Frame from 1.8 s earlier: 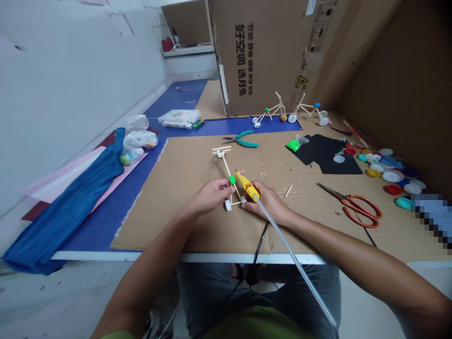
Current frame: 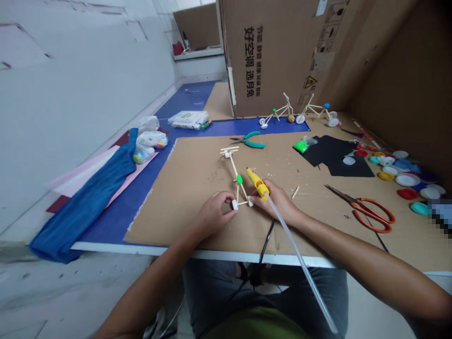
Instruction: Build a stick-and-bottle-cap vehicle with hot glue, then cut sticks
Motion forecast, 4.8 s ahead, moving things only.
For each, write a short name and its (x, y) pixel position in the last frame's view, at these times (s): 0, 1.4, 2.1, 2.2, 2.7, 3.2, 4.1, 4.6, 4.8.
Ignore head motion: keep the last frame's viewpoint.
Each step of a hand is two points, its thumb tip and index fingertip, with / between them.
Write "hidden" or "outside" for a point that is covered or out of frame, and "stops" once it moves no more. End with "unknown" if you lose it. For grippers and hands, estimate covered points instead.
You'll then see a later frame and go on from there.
yellow hot glue gun: (259, 185) (267, 181) (262, 183) (262, 183) (268, 181) (274, 177) (303, 178) stops
stick axle with two white cap wheels: (243, 203) (243, 204) (243, 203) (243, 203) (243, 204) (245, 208) (277, 199) (279, 198) (281, 200)
left hand: (233, 210)/(234, 201) (233, 210)/(234, 201) (233, 210)/(234, 202) (233, 210)/(234, 202) (233, 211)/(235, 202) (235, 212)/(237, 205) (265, 204)/(268, 199) (266, 207)/(271, 193) (261, 206)/(263, 191)
right hand: (253, 200)/(256, 193) (257, 193)/(257, 188) (253, 196)/(252, 189) (253, 196)/(252, 190) (257, 192)/(256, 188) (263, 189)/(265, 182) (291, 189)/(292, 182) stops

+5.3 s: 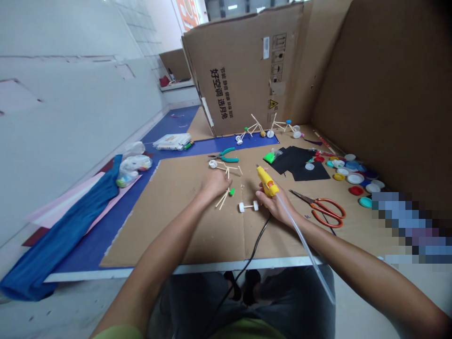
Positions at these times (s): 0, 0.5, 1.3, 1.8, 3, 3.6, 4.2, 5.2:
stick tricycle frame with green seat: (226, 183) (226, 181) (246, 176) stops
left hand: (228, 181)/(226, 186) (228, 178)/(226, 184) (247, 169)/(245, 178) (248, 169)/(246, 179) (245, 171)/(243, 180) stops
right hand: (257, 193)/(259, 187) (257, 194)/(259, 187) (259, 191)/(263, 186) (255, 208)/(257, 197) stops

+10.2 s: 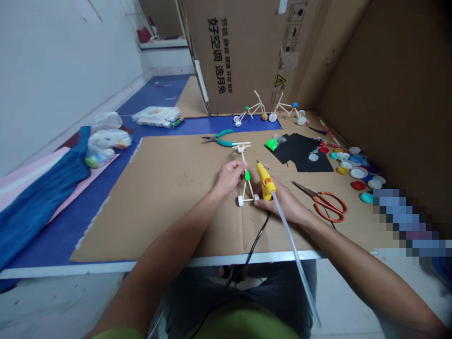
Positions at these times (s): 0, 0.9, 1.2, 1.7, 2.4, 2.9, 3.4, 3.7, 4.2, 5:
yellow hot glue gun: (266, 181) (265, 181) (266, 181) (278, 178) (267, 223) (263, 218) stops
right hand: (256, 203)/(259, 192) (257, 203)/(260, 192) (256, 203)/(260, 192) (262, 197)/(266, 187) (265, 235)/(267, 235) (262, 229)/(269, 234) (261, 227)/(270, 233) (261, 225)/(270, 232) stops

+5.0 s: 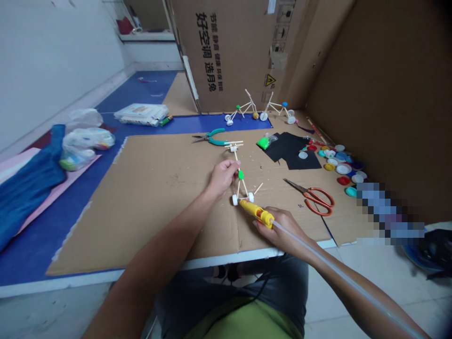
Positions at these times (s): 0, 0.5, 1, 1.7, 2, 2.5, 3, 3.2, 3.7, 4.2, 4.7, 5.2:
yellow hot glue gun: (256, 213) (258, 213) (258, 213) (256, 214) (256, 214) (257, 213) (257, 213) (258, 213) (272, 214) (269, 219) (258, 225) (258, 225)
right hand: (256, 222)/(261, 228) (257, 222)/(263, 228) (256, 222)/(264, 229) (254, 222)/(261, 228) (254, 222)/(260, 228) (256, 222)/(264, 228) (256, 222)/(264, 229) (257, 221)/(264, 230) (266, 223)/(273, 229) (264, 229)/(274, 235) (256, 235)/(263, 233) (257, 234)/(264, 233)

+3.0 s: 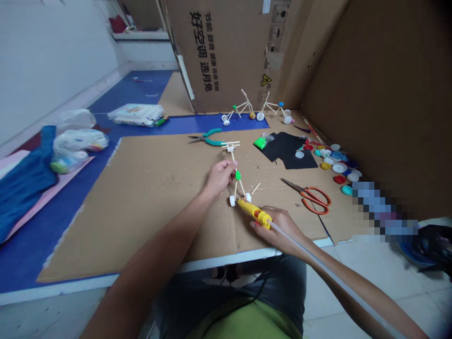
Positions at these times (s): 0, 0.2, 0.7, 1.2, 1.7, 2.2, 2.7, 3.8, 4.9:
yellow hot glue gun: (255, 213) (256, 213) (269, 214) (267, 219) (256, 225) stops
right hand: (254, 223)/(262, 229) (254, 222)/(262, 230) (264, 223)/(271, 229) (261, 229)/(272, 235) (254, 235)/(261, 233) stops

